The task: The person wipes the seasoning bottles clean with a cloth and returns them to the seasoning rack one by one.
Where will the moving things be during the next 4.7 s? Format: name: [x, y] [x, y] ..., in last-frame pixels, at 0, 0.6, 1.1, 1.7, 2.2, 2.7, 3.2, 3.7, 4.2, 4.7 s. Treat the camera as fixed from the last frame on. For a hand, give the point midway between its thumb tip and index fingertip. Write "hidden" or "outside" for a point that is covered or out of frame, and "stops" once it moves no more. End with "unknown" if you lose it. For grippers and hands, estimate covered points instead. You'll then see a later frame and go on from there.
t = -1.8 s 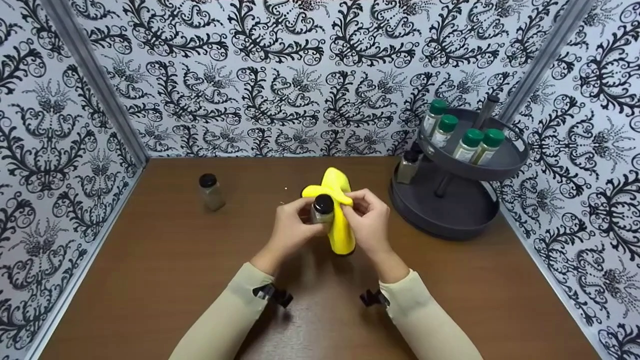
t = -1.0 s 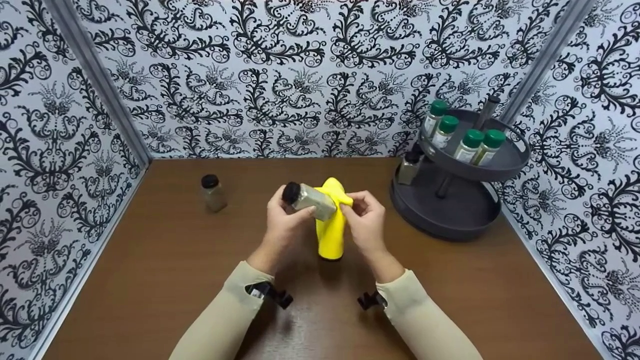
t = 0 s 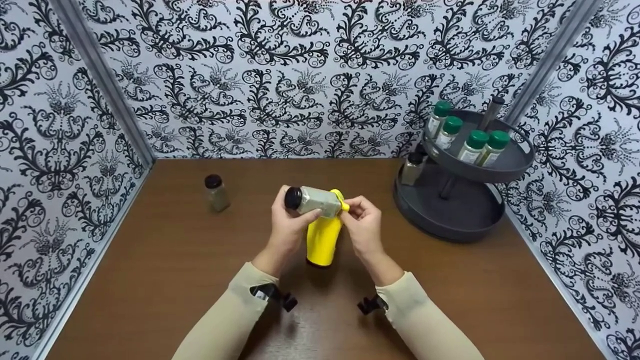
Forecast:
yellow cloth with black trim: [324, 233] [334, 227] [329, 231] [335, 229] [329, 230] [333, 231] [340, 225] [326, 234] [335, 228] [333, 232]
right hand: [341, 210] [348, 205] [344, 208] [347, 205] [341, 209] [345, 209] [352, 202] [340, 211] [347, 206] [346, 205]

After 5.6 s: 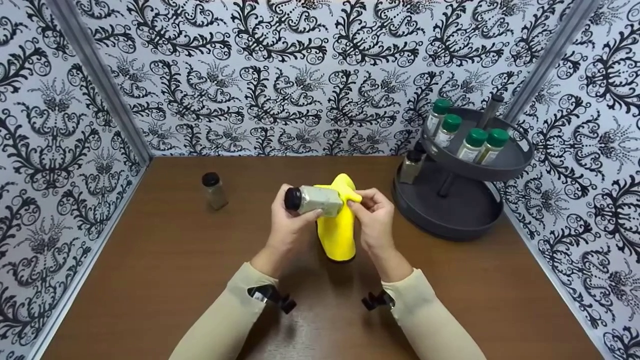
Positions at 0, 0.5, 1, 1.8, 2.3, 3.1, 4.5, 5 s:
black-capped glass spice jar with pale green seasoning: [314, 200] [313, 200] [307, 195] [303, 194] [308, 199] [299, 193] [367, 191] [400, 176]
yellow cloth with black trim: [338, 223] [329, 230] [329, 227] [329, 229] [324, 231] [346, 237] [364, 226] [364, 226]
left hand: [315, 206] [316, 206] [308, 201] [306, 199] [312, 203] [301, 196] [372, 195] [402, 180]
right hand: [351, 200] [342, 206] [343, 206] [340, 210] [340, 209] [371, 222] [419, 219] [419, 220]

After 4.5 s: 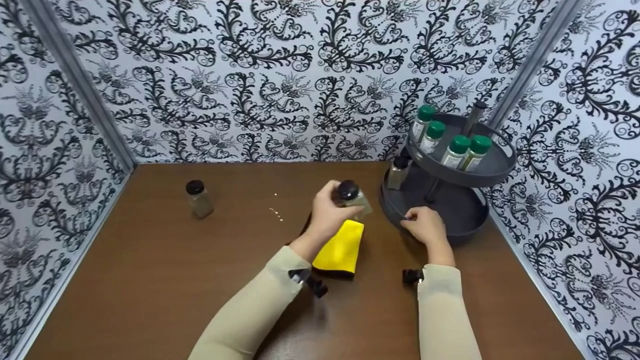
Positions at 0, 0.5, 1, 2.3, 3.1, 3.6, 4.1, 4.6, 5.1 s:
black-capped glass spice jar with pale green seasoning: [353, 198] [385, 183] [396, 183] [397, 191] stops
yellow cloth with black trim: [341, 248] [341, 248] [341, 248] [341, 248] [341, 248] [341, 248] [330, 249] [325, 251] [318, 248]
left hand: [358, 202] [389, 186] [400, 186] [381, 190] [283, 209] [248, 201] [210, 192] [191, 194] [198, 199]
right hand: [406, 225] [406, 226] [407, 226] [407, 225] [405, 222] [378, 210] [360, 230] [358, 233] [353, 232]

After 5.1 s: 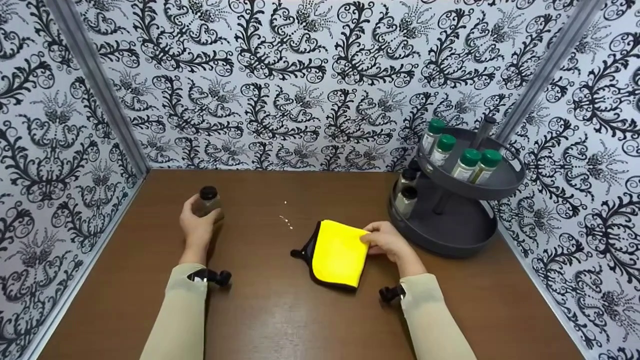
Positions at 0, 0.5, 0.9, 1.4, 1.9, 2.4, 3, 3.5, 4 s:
black-capped glass spice jar with brownish seasoning: [209, 202] [208, 203] [223, 201] [273, 201] [316, 223] [313, 230] [311, 234] [310, 238] [309, 229]
yellow cloth with black trim: [337, 254] [336, 254] [335, 254] [338, 227] [338, 218] [332, 215] [324, 213] [325, 218] [324, 230]
left hand: [210, 205] [213, 208] [228, 206] [277, 209] [319, 230] [317, 237] [317, 239] [318, 245] [315, 236]
right hand: [362, 241] [362, 242] [358, 237] [357, 217] [351, 215] [338, 222] [333, 228] [329, 231] [334, 227]

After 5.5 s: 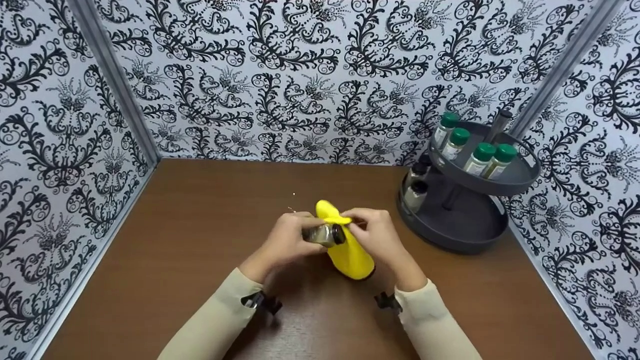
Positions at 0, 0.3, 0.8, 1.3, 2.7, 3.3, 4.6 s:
black-capped glass spice jar with brownish seasoning: [325, 234] [318, 219] [317, 217] [328, 231] [314, 222] [320, 225] [315, 220]
yellow cloth with black trim: [348, 247] [337, 247] [336, 244] [349, 233] [336, 220] [334, 233] [328, 225]
left hand: [330, 238] [325, 226] [324, 225] [331, 234] [323, 226] [324, 229] [321, 224]

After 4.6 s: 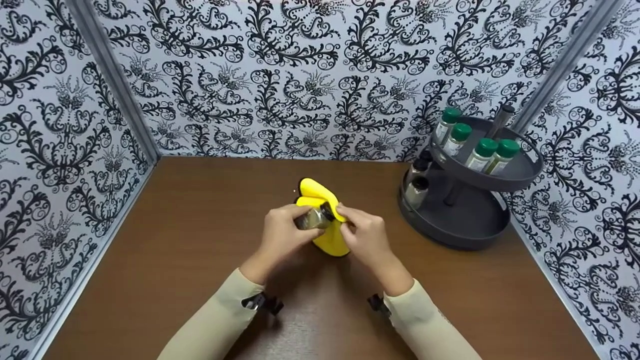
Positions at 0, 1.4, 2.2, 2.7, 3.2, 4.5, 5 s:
black-capped glass spice jar with brownish seasoning: [315, 217] [349, 197] [329, 183] [336, 191] [341, 206] stops
yellow cloth with black trim: [329, 222] [359, 204] [327, 235] [341, 227] [352, 219] stops
left hand: [322, 222] [354, 206] [334, 183] [342, 194] [347, 212] stops
right hand: [342, 217] [366, 197] [336, 219] [354, 206] [360, 203] stops

